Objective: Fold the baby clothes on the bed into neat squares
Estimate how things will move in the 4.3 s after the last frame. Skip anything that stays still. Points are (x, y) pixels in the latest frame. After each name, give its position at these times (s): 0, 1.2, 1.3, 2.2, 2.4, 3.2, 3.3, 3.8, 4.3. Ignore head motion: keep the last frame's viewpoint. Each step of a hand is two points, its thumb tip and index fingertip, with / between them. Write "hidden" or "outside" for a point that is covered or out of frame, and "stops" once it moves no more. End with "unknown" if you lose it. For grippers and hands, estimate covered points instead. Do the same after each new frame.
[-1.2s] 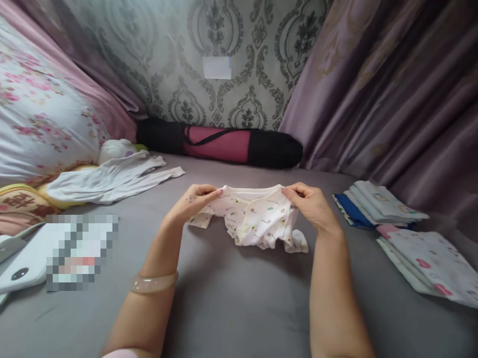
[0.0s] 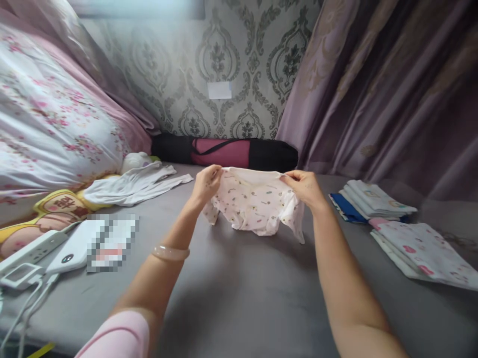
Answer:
white printed baby shirt: (252, 203) (262, 182) (263, 175) (261, 174) (264, 175) (271, 259) (264, 260) (251, 250) (250, 235)
left hand: (222, 171)/(224, 172) (236, 148)/(236, 151) (236, 147)/(236, 151) (228, 144)/(232, 149) (227, 142)/(232, 142) (203, 183)/(216, 170) (218, 182)/(221, 179) (231, 203)/(230, 206) (232, 196)/(230, 199)
right hand: (280, 177)/(280, 179) (290, 160)/(293, 160) (295, 163)/(295, 165) (300, 150)/(298, 154) (310, 146)/(303, 150) (350, 190)/(339, 185) (321, 191)/(314, 192) (278, 209)/(277, 211) (273, 200)/(274, 203)

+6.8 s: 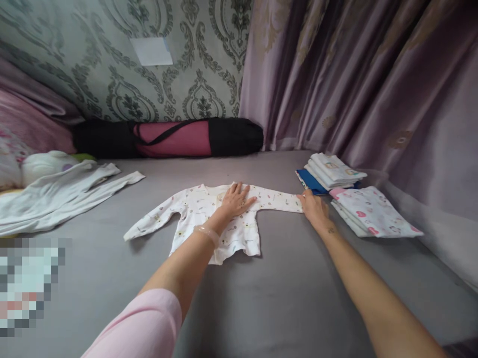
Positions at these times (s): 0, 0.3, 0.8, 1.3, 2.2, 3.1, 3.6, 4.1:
left hand: (255, 198)/(249, 186) (256, 199)/(249, 186) (251, 196)/(249, 185) (221, 191)/(223, 183) (152, 220)/(151, 219) (123, 214)/(134, 206) (128, 210)/(134, 207) (156, 202)/(159, 194)
right hand: (299, 197)/(303, 196) (299, 195)/(302, 195) (262, 201)/(264, 192) (280, 197)/(284, 190) (194, 199)/(192, 190) (180, 202)/(184, 191) stops

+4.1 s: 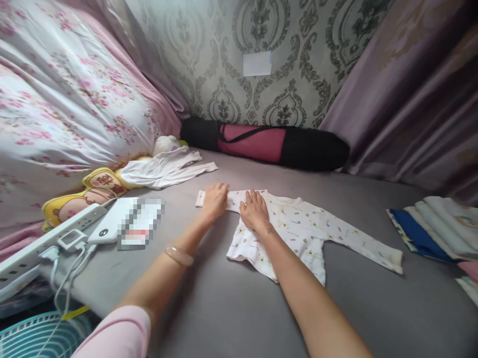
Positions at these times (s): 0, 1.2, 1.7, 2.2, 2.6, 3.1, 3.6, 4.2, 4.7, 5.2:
left hand: (226, 194)/(229, 188) (221, 245)/(219, 239) (233, 259)/(235, 254) (229, 254)/(231, 257) (244, 265)/(245, 265) (277, 280)/(270, 273) (287, 277)/(281, 279) (232, 243)/(231, 247) (232, 245)/(227, 254) (227, 248)/(224, 254)
right hand: (243, 202)/(248, 192) (317, 243)/(312, 243) (327, 299)/(319, 292) (339, 291)/(322, 289) (325, 287)/(319, 291) (290, 255)/(293, 268) (290, 249)/(288, 255) (270, 242)/(274, 254) (237, 213)/(236, 209) (240, 205)/(240, 207)

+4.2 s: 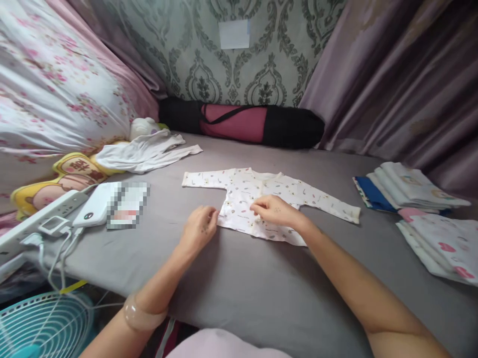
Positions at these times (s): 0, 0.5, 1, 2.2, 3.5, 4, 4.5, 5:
left hand: (219, 213)/(219, 218) (220, 215)/(216, 224) (215, 218)/(213, 224) (209, 219)/(220, 219) (305, 208)/(306, 207) (305, 196)/(304, 199) (284, 220)/(286, 208) (258, 229)/(264, 212)
right hand: (253, 208)/(257, 218) (223, 189)/(222, 186) (226, 182)/(226, 184) (223, 212)/(230, 195) (302, 235)/(304, 247) (301, 243)/(304, 253) (291, 201)/(283, 202) (271, 214)/(269, 197)

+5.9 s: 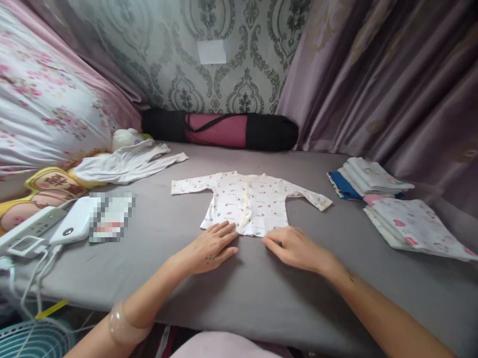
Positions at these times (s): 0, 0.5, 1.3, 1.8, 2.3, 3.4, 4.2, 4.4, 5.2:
left hand: (236, 252)/(241, 235) (225, 250)/(235, 244) (214, 231)/(223, 230) (222, 213)/(227, 214) (270, 189)/(276, 186) (287, 199)/(284, 182) (240, 170)/(241, 177) unknown
right hand: (264, 239)/(261, 245) (234, 217)/(233, 203) (216, 219)/(215, 203) (283, 183)/(278, 182) (319, 200)/(328, 203) (330, 167)/(327, 172) (260, 164)/(259, 167) (251, 171)/(248, 175) (279, 176)/(272, 174)

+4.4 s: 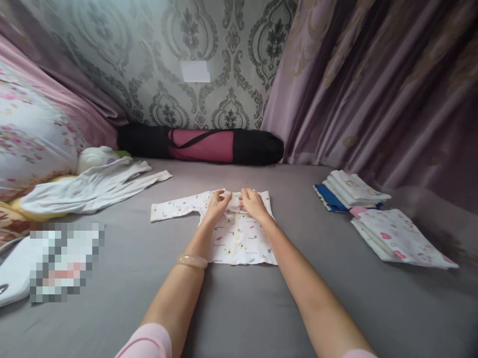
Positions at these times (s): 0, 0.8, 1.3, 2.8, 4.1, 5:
right hand: (240, 189)/(237, 193) (268, 191)/(262, 189) (266, 195)/(265, 195) (229, 211)/(230, 199) (268, 199)/(261, 193) (255, 204)/(258, 195)

